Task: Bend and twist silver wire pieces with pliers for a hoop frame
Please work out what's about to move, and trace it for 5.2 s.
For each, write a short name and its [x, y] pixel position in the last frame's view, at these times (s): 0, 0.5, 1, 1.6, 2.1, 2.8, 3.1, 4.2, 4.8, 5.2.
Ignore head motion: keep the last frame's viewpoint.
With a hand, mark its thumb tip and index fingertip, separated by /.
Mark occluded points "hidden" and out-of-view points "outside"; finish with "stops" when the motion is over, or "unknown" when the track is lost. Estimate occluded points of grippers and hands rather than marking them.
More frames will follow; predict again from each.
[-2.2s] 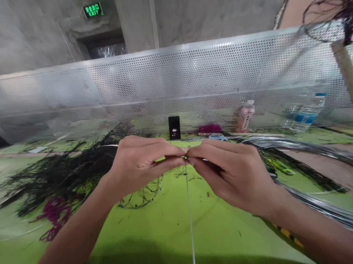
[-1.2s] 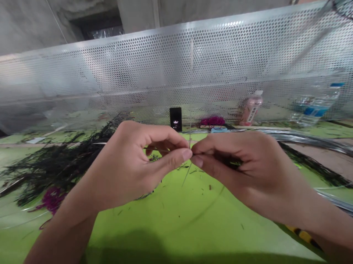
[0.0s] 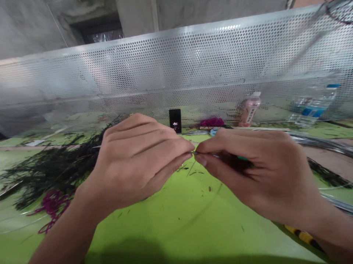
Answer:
thin silver wire hoop: [195, 153] [187, 146] [193, 144] [189, 156] [195, 151] [190, 160] [189, 156] [186, 157] [202, 148] [192, 154]
left hand: [183, 154]/[194, 155] [171, 146]/[171, 147] [174, 147]/[176, 150] [183, 160]/[191, 165] [183, 163]/[190, 160] [188, 162]/[186, 168] [183, 157]/[186, 160] [187, 157]/[183, 175] [177, 160]/[197, 157] [187, 161]/[196, 162]
right hand: [203, 153]/[203, 167] [207, 146]/[205, 156] [219, 149]/[208, 159] [204, 158]/[198, 161] [202, 153]/[200, 155] [201, 165]/[200, 172] [196, 156]/[193, 159] [197, 170]/[192, 169] [208, 153]/[202, 163] [201, 163]/[196, 167]

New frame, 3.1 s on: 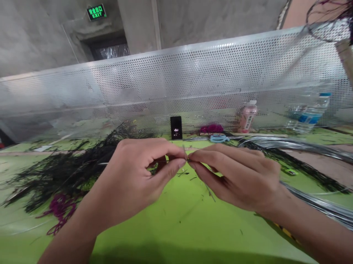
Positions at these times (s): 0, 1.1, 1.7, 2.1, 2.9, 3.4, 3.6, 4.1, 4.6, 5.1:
thin silver wire hoop: [187, 159] [185, 160] [197, 152] [190, 158] [190, 161] [191, 157] [190, 157] [190, 157] [188, 161] [193, 156]
left hand: [182, 160]/[185, 163] [185, 160]/[182, 176] [177, 162]/[193, 159] [186, 163]/[193, 164] [188, 163]/[188, 171] [179, 160]/[189, 158] [182, 161]/[190, 159] [187, 158]/[188, 155] [190, 161]/[187, 168] [190, 159]/[190, 159]
right hand: [193, 159]/[191, 162] [194, 171]/[190, 171] [203, 157]/[197, 165] [198, 166]/[193, 169] [204, 161]/[198, 169] [202, 159]/[200, 169] [200, 159]/[196, 166] [200, 158]/[201, 171] [197, 170]/[189, 176] [205, 156]/[201, 162]

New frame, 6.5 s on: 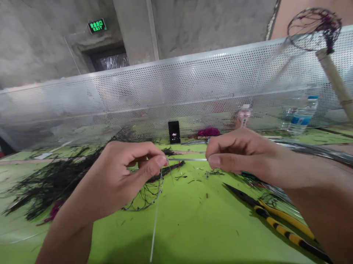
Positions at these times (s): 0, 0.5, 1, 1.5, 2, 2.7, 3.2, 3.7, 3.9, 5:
thin silver wire hoop: [186, 160] [190, 176] [184, 174] [186, 173] [189, 174] [189, 169] [191, 173] [192, 176] [191, 176] [192, 168]
left hand: [166, 160]/[165, 168] [183, 173]/[176, 187] [184, 170]/[172, 191] [187, 171]/[175, 192] [186, 174]/[183, 185] [183, 168]/[178, 179] [183, 176]/[182, 182] [181, 176]/[180, 184] [181, 178]/[181, 186] [183, 170]/[181, 174]
right hand: [204, 163]/[219, 174] [194, 179]/[207, 191] [191, 175]/[189, 180] [191, 174]/[197, 185] [190, 172]/[180, 171] [192, 167]/[189, 177] [190, 183]/[193, 185] [187, 192]/[193, 183] [187, 186]/[195, 185] [191, 171]/[194, 183]

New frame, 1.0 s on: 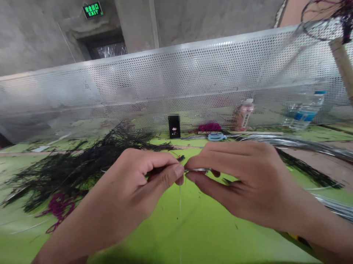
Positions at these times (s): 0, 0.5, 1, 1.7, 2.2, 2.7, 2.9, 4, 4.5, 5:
thin silver wire hoop: [185, 170] [188, 170] [191, 170] [191, 164] [193, 170] [193, 172] [193, 173] [194, 164] [190, 163] [193, 162]
left hand: [185, 166]/[171, 188] [188, 168]/[175, 189] [187, 170]/[184, 182] [184, 164]/[178, 176] [184, 172]/[182, 179] [182, 172]/[181, 181] [182, 175]/[181, 182] [184, 166]/[182, 170] [181, 164]/[180, 170] [180, 164]/[179, 171]
right hand: [193, 171]/[190, 176] [193, 170]/[199, 182] [192, 168]/[181, 167] [195, 163]/[191, 174] [192, 180]/[196, 182] [189, 190]/[194, 180] [188, 183]/[197, 182] [193, 167]/[196, 180] [193, 167]/[190, 169] [212, 158]/[194, 163]

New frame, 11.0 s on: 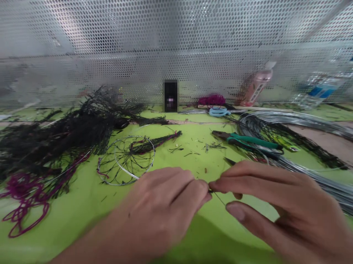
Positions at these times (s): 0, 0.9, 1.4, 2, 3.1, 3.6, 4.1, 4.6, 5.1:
thin silver wire hoop: [211, 191] [217, 202] [211, 192] [216, 180] [221, 94] [235, 97] [235, 107] hidden hidden
left hand: [198, 192]/[198, 200] [203, 201]/[201, 214] [209, 195]/[200, 209] [194, 181]/[194, 187] [207, 92]/[187, 127] unknown
right hand: [225, 200]/[214, 196] [219, 196]/[221, 209] unknown

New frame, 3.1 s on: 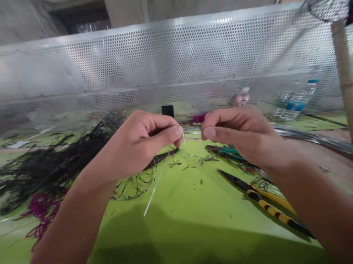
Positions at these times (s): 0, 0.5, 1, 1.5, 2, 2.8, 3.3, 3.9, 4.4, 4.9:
thin silver wire hoop: [191, 133] [194, 138] [196, 142] [197, 133] [192, 135] [193, 134] [193, 139] [188, 142] [180, 146] [181, 155]
left hand: [184, 133]/[177, 150] [189, 136]/[182, 158] [195, 139]/[182, 162] [190, 137]/[187, 144] [189, 132]/[185, 150] [177, 139]/[185, 138] [183, 141]/[182, 152] [180, 148]/[178, 160] [175, 143]/[170, 168] [176, 152]/[158, 182]
right hand: [201, 136]/[207, 145] [197, 145]/[197, 153] [207, 130]/[213, 150] [200, 141]/[194, 132] [205, 136]/[193, 155] [194, 160]/[199, 152] [191, 148]/[199, 150] [196, 141]/[201, 148] [194, 150]/[192, 154] [184, 156]/[188, 165]

